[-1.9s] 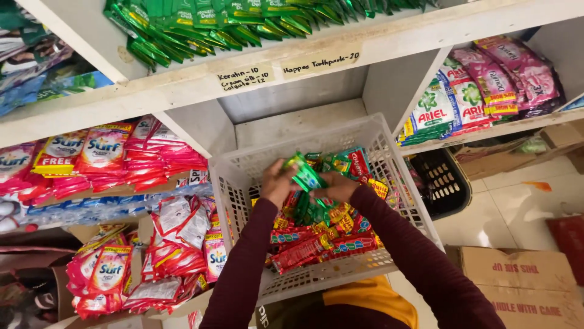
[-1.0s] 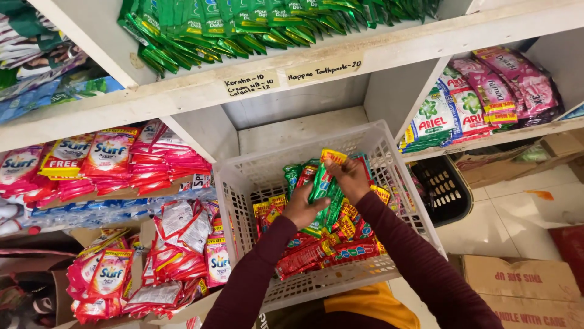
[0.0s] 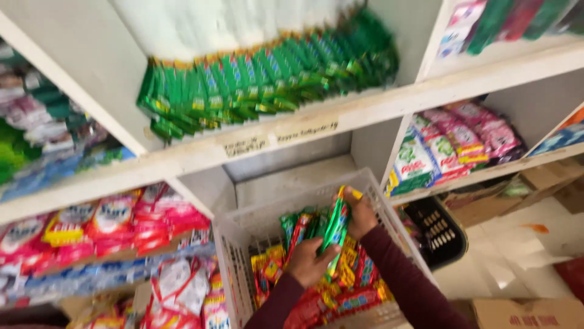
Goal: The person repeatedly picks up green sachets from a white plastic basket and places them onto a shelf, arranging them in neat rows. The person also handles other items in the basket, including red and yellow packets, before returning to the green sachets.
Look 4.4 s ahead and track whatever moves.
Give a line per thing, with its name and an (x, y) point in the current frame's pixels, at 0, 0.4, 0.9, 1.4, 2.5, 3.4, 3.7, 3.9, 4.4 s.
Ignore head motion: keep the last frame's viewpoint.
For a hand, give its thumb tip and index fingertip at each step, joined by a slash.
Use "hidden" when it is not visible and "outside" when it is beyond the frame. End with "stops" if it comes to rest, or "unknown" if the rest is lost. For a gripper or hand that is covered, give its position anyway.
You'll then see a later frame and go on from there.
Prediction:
green toothpaste sachet: (336, 225) (328, 234) (320, 147) (367, 46) (381, 42) (381, 44) (385, 46) (385, 46) (385, 57)
left hand: (337, 247)/(325, 249) (328, 238)/(320, 243) (317, 145)/(317, 152) (359, 43)/(346, 58) (366, 23)/(358, 38) (367, 16)/(358, 29) (374, 9)/(366, 19) (376, 13)/(366, 18) (373, 27)/(368, 22)
right hand: (349, 187)/(342, 193) (338, 186)/(332, 189) (339, 161)/(338, 138) (380, 87)/(388, 74) (395, 70)/(395, 59) (400, 69)/(403, 51) (398, 70)/(405, 52) (398, 71)/(405, 55) (407, 79)/(410, 58)

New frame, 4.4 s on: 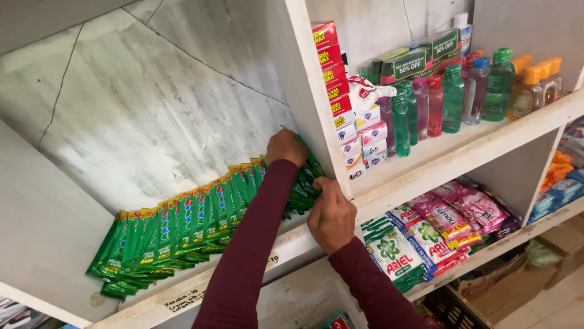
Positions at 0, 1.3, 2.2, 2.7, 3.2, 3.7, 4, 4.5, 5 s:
green toothpaste sachet: hidden outside (294, 328) outside outside outside outside outside outside
left hand: (299, 144)/(296, 140) outside outside outside outside outside outside outside outside
right hand: (323, 195)/(317, 180) outside (327, 313)/(325, 304) outside outside outside outside outside outside

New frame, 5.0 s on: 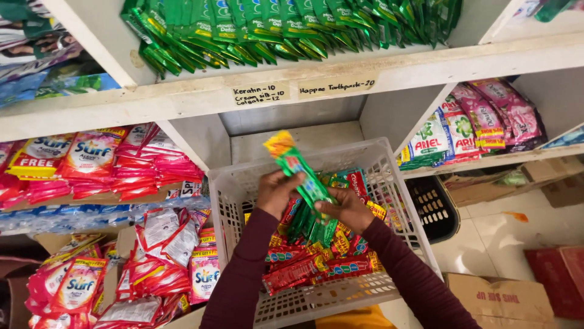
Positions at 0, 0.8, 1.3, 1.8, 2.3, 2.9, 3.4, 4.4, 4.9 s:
green toothpaste sachet: (301, 176) (293, 173) (297, 180) (295, 183) (298, 191) (300, 201) (308, 201) (316, 178) (325, 125)
left hand: (302, 175)/(304, 172) (300, 173)/(301, 168) (302, 177)/(308, 175) (302, 175)/(309, 170) (309, 185)/(312, 175) (272, 156)/(315, 164) (312, 182)/(319, 173) (314, 166)/(323, 176) (331, 131)/(331, 134)
right hand: (318, 202)/(315, 202) (340, 176)/(311, 201) (324, 186)/(299, 210) (320, 197)/(303, 210) (310, 211)/(305, 211) (303, 222)/(302, 226) (311, 212)/(306, 210) (328, 189)/(317, 201) (350, 174)/(342, 181)

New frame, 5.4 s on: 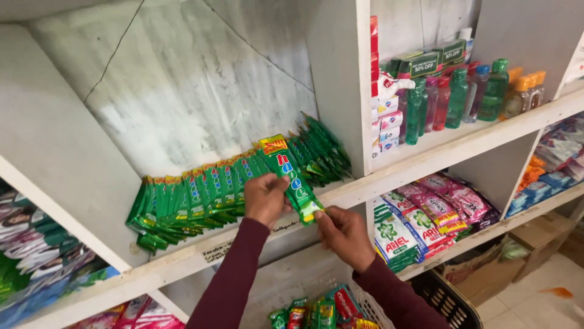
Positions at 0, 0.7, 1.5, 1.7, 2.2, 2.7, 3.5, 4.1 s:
green toothpaste sachet: (291, 179) (314, 146) (316, 154) hidden hidden hidden hidden hidden
green toothpaste sachet: hidden hidden hidden (330, 320) (321, 328) outside outside outside
left hand: (288, 178)/(288, 187) (307, 140)/(305, 145) (308, 129)/(296, 139) (314, 158)/(305, 155) outside outside outside outside
right hand: (319, 214)/(319, 228) (332, 167)/(332, 163) (332, 170)/(334, 165) (332, 166)/(336, 159) (325, 257)/(320, 248) (309, 318)/(307, 309) (292, 324)/(290, 327) (308, 304)/(299, 323)

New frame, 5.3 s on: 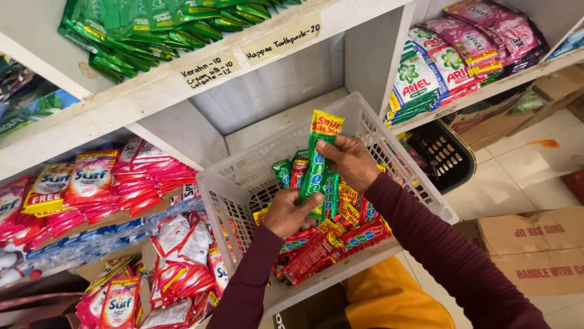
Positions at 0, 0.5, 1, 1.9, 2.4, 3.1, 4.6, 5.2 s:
green toothpaste sachet: (318, 164) (330, 170) (318, 162) (321, 171) (319, 157) outside outside outside
left hand: (319, 198)/(320, 204) (312, 193)/(327, 197) (320, 196)/(321, 189) (317, 193)/(325, 192) (314, 164)/(312, 173) outside outside outside
right hand: (320, 145)/(318, 150) (341, 129)/(318, 141) (320, 144)/(310, 150) (331, 136)/(329, 144) (332, 96)/(321, 96) outside outside outside

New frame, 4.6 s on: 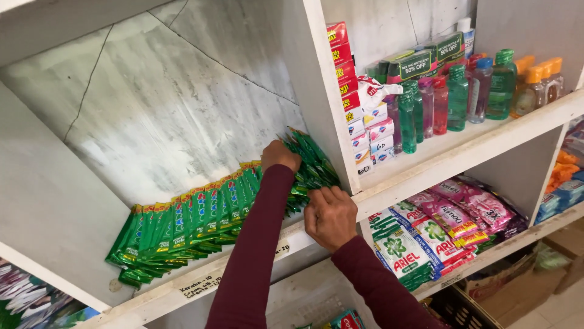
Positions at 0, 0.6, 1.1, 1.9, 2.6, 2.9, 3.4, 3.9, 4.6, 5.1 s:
left hand: (294, 156)/(285, 154) (291, 149)/(287, 154) (293, 157)/(286, 156) outside outside outside outside outside outside outside
right hand: (314, 204)/(311, 200) (316, 210)/(315, 208) (316, 210)/(315, 209) (315, 207)/(312, 204) outside outside outside (332, 307)/(331, 305) outside outside

